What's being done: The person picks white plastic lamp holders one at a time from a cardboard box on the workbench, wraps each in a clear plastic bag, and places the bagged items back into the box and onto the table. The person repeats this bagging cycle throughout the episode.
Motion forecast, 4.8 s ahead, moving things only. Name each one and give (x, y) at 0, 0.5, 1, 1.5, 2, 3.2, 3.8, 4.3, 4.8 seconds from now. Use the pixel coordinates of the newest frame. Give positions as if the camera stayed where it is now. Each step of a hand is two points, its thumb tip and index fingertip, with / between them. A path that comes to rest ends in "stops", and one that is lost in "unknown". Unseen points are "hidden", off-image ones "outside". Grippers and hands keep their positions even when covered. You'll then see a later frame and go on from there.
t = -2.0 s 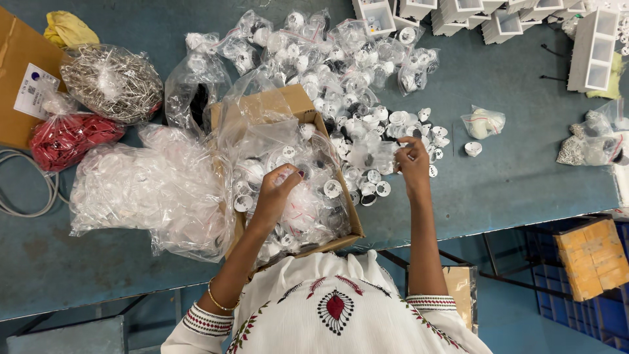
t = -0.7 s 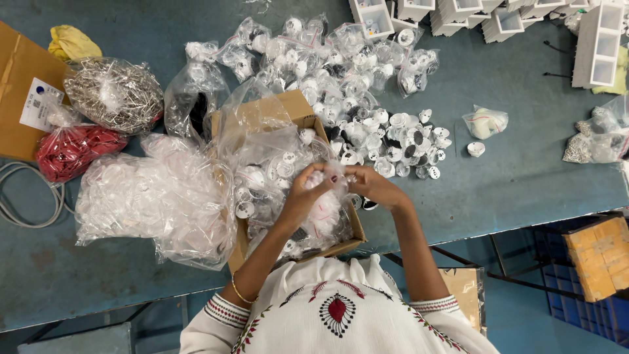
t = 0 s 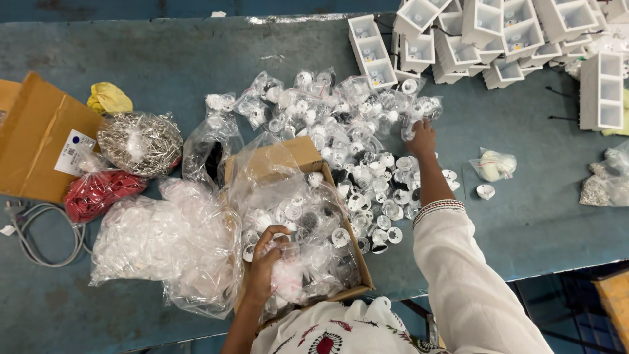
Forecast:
crumpled bunch of empty clear zip bags: (287, 275) (313, 257) (312, 274) (305, 267) (305, 274) (304, 271) (301, 268) (309, 264) (307, 256)
small clear zip bag of lamp parts: (413, 124) (404, 158) (330, 240) (321, 235) (317, 247) (321, 251) (325, 249) (334, 236) (387, 202)
left hand: (280, 254)/(285, 239) (331, 232)/(326, 230) (332, 252)/(315, 237) (310, 238)/(305, 237) (319, 246)/(306, 241) (308, 242)/(312, 242) (301, 240)/(307, 237) (317, 240)/(313, 234) (311, 227)/(307, 231)
right hand: (396, 136)/(411, 117) (405, 154)/(410, 142) (331, 239)/(333, 232) (322, 238)/(331, 230) (319, 242)/(320, 237) (327, 237)/(326, 244) (336, 239)/(335, 247) (350, 221)/(337, 219) (409, 200)/(392, 195)

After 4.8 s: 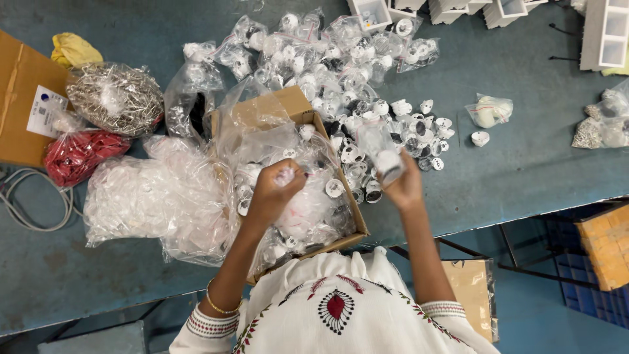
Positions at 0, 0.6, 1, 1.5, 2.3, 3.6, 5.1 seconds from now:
crumpled bunch of empty clear zip bags: (303, 206) (286, 208) (282, 208) (281, 208) (316, 201) (333, 172) (357, 160)
small clear zip bag of lamp parts: (381, 153) (399, 140) (411, 130) (425, 107) (328, 170) hidden hidden
large clear bag of pinkish empty pouches: (199, 221) (199, 221) (199, 221) (199, 221) (199, 221) (199, 221) (210, 213)
left hand: (305, 178)/(301, 183) (286, 180)/(284, 186) (281, 180)/(281, 186) (283, 179)/(278, 182) (318, 169)/(320, 171) (312, 155)/(328, 153) (193, 210)/(184, 215)
right hand: (404, 150)/(386, 146) (412, 141)/(407, 142) (439, 121)/(434, 124) (446, 108)/(449, 116) (337, 173)/(332, 161) (319, 192)/(323, 155) (374, 154)/(358, 142)

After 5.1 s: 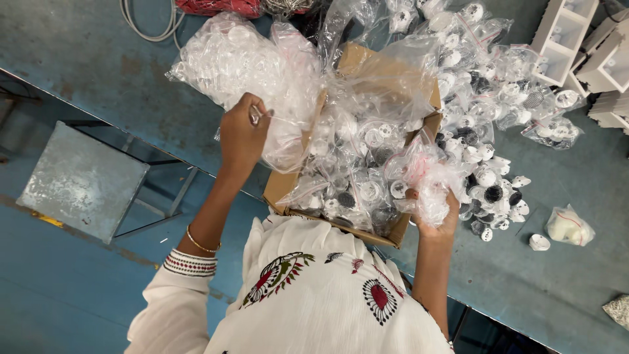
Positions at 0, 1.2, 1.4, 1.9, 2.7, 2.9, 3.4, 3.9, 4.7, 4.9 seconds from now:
crumpled bunch of empty clear zip bags: (428, 179) (293, 110) (291, 116) hidden hidden hidden hidden hidden hidden hidden
large clear bag of pinkish empty pouches: (287, 128) (278, 104) (278, 105) (281, 110) (331, 111) stops
small clear zip bag of lamp parts: hidden hidden hidden hidden (455, 108) (450, 100) (460, 102) (468, 116) (470, 119) (478, 145)
left hand: (271, 113)/(262, 113) (288, 135)/(285, 147) (291, 138)/(286, 150) (292, 136)/(291, 147) (291, 123)/(289, 115) (291, 121)/(290, 112) (284, 120)/(285, 113) (298, 121)/(299, 114) (316, 132)/(319, 124) (337, 139)/(342, 126)
right hand: (448, 186)/(439, 165) (280, 135)/(282, 122) (277, 139)/(277, 120) (280, 146)/(274, 133) (462, 93)/(475, 81) (445, 92)/(465, 78) (465, 99)/(466, 99) (504, 138)/(509, 138) (490, 118)/(499, 116) (504, 142)/(509, 138)

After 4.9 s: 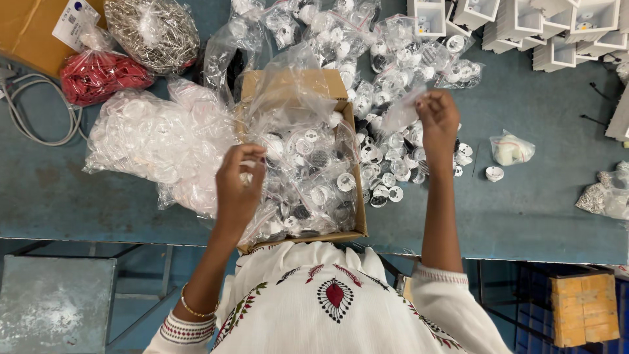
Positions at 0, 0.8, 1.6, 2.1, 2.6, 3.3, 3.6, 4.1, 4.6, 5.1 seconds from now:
small clear zip bag of lamp parts: (401, 113) (340, 179) (329, 185) (323, 195) (323, 192) (367, 168) (403, 159) (392, 148) (392, 136) (398, 130)
left hand: (266, 163)/(265, 149) (327, 187)/(328, 181) (321, 178)/(322, 179) (320, 183)/(321, 190) (307, 163)/(305, 173) (345, 158)/(347, 167) (336, 165)/(338, 166) (331, 172)/(333, 171) (334, 173)/(334, 172) (336, 168)/(336, 162)
right hand: (416, 103)/(418, 97) (352, 173)/(351, 170) (340, 174)/(339, 174) (332, 182)/(326, 189) (344, 195)/(345, 203) (383, 175)/(358, 167) (430, 164)/(422, 158) (409, 146)/(407, 145) (413, 130)/(412, 127) (436, 136)/(431, 133)

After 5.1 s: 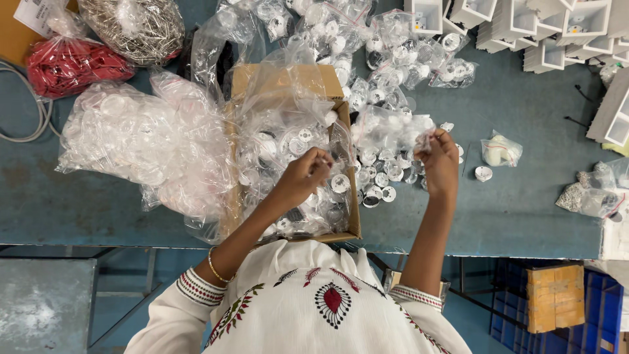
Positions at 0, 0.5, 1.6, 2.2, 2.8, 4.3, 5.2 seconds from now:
small clear zip bag of lamp parts: (391, 128) (330, 174) (313, 197) hidden hidden (280, 179) (297, 187)
small clear zip bag of lamp parts: (391, 96) (389, 100) (345, 193) (318, 197) (318, 200) (465, 133) (460, 125)
left hand: (330, 168)/(330, 161) (320, 163)/(328, 165) (338, 187)/(341, 175) (320, 185)/(317, 185) (312, 177)/(315, 186) (293, 154)/(292, 164) (305, 154)/(303, 165)
right hand: (430, 137)/(425, 133) (399, 103)/(394, 114) (361, 178)/(358, 160) (330, 178)/(328, 179) (330, 179)/(326, 185) (471, 116)/(462, 115) (470, 113)/(475, 129)

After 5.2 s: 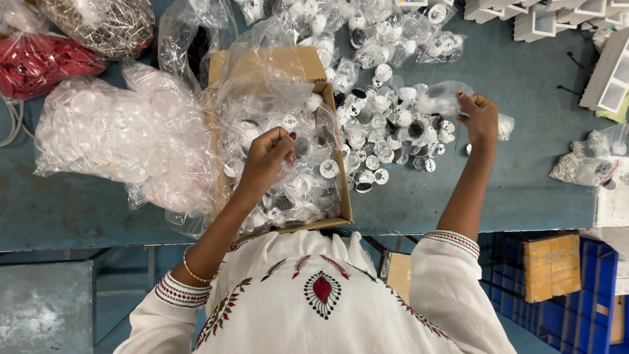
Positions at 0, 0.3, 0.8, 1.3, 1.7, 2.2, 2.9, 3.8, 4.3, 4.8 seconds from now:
small clear zip bag of lamp parts: (285, 175) (289, 175) (296, 175) (285, 192) (291, 182) (291, 178) hidden hidden hidden hidden
small clear zip bag of lamp parts: (442, 98) (422, 52) (422, 52) hidden hidden hidden hidden hidden hidden hidden
small clear zip bag of lamp parts: (415, 29) (415, 29) (415, 29) (409, 33) (416, 32) (435, 72) (333, 156) (305, 177) (320, 178) (329, 169)
left hand: (291, 141)/(290, 152) (296, 141)/(294, 152) (299, 143)/(297, 156) (282, 165)/(282, 176) (289, 155)/(288, 167) (294, 154)/(292, 167) (321, 182)/(321, 182) (302, 166)/(304, 166) (305, 172)/(308, 177) (322, 162)/(316, 166)
right hand: (459, 88)/(465, 104) (458, 101)/(461, 97) (404, 53)/(422, 36) (396, 37)/(412, 11) (409, 26)/(424, 20) (438, 60)/(438, 63) (346, 156)/(337, 153) (306, 180)/(307, 177) (337, 172)/(334, 174) (343, 165)/(334, 166)

